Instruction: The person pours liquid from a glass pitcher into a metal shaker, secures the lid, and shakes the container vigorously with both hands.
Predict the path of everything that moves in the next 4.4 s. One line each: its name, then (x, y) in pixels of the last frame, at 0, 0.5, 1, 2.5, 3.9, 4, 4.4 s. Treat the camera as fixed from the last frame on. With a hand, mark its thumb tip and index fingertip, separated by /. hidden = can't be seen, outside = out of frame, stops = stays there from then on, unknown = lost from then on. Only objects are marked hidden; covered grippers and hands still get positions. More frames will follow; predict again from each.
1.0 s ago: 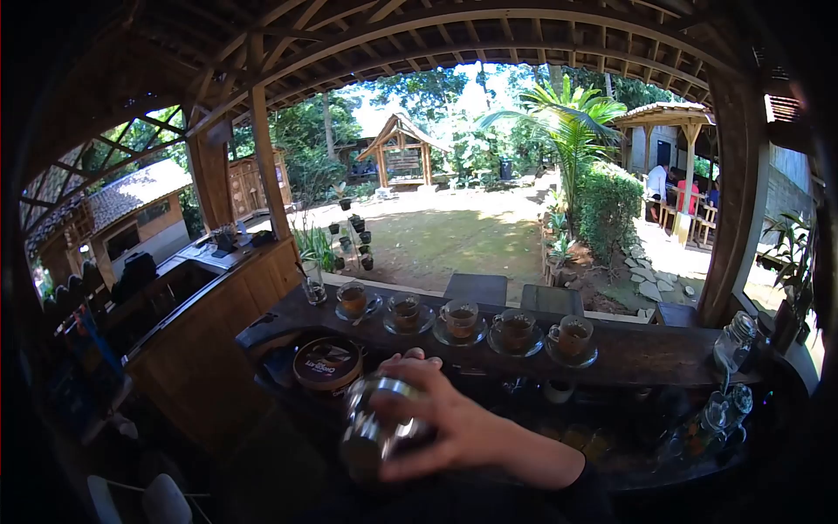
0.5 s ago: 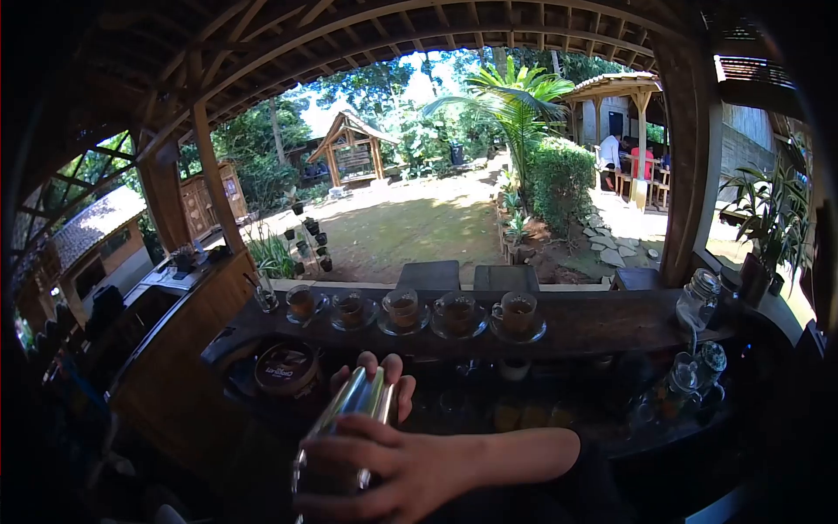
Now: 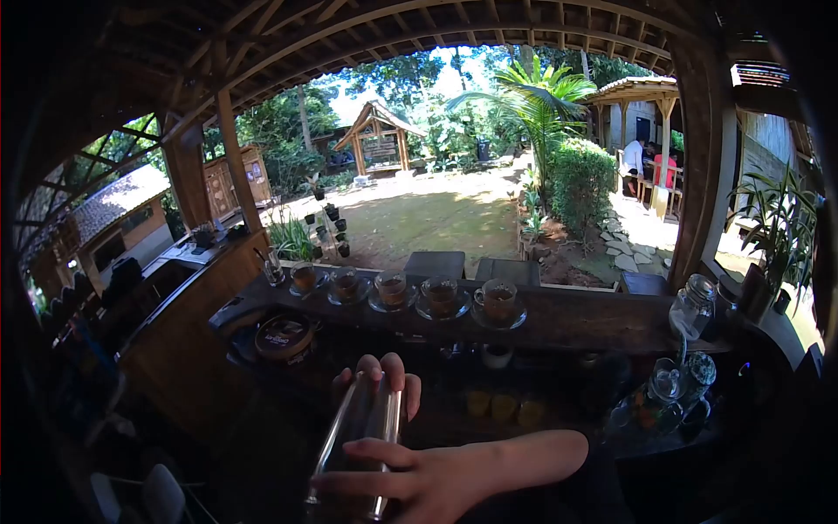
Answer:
stainless steel cocktail shaker: (357, 443) (415, 474) (352, 412) (615, 385) (667, 401) (661, 378) (639, 366)
left hand: (350, 357)/(379, 356) (381, 383)/(421, 392) (348, 340)/(379, 348) (566, 329)/(593, 323) (620, 356)/(638, 370) (610, 343)/(630, 363) (599, 315)/(620, 333)
right hand: outside outside (375, 496)/(332, 482) (615, 453)/(694, 381) (629, 439)/(722, 428) (610, 416)/(719, 412) (574, 409)/(699, 435)

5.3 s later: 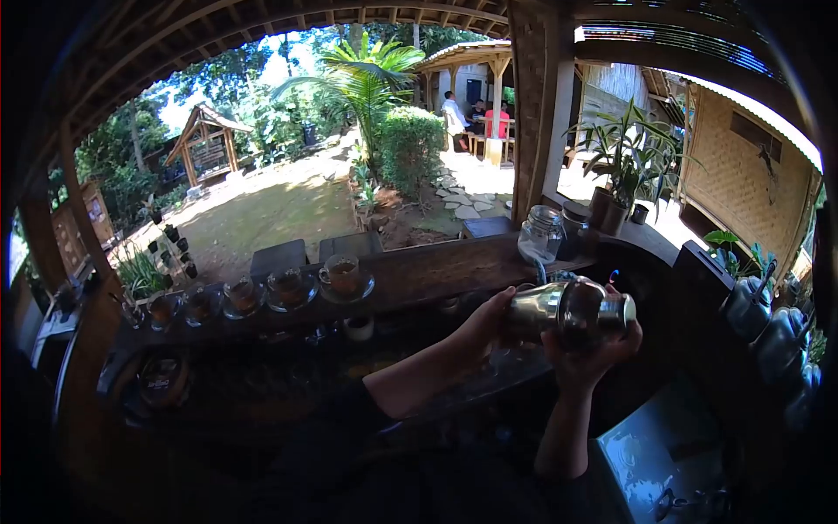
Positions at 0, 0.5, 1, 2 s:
stainless steel cocktail shaker: (570, 314) (598, 312) (587, 320) (424, 362)
left hand: (512, 291)/(533, 303) (540, 290)/(547, 295) (528, 292)/(542, 300) (378, 285)/(425, 271)
right hand: (543, 342)/(635, 323) (591, 343)/(674, 317) (563, 363)/(665, 345) (393, 383)/(491, 413)

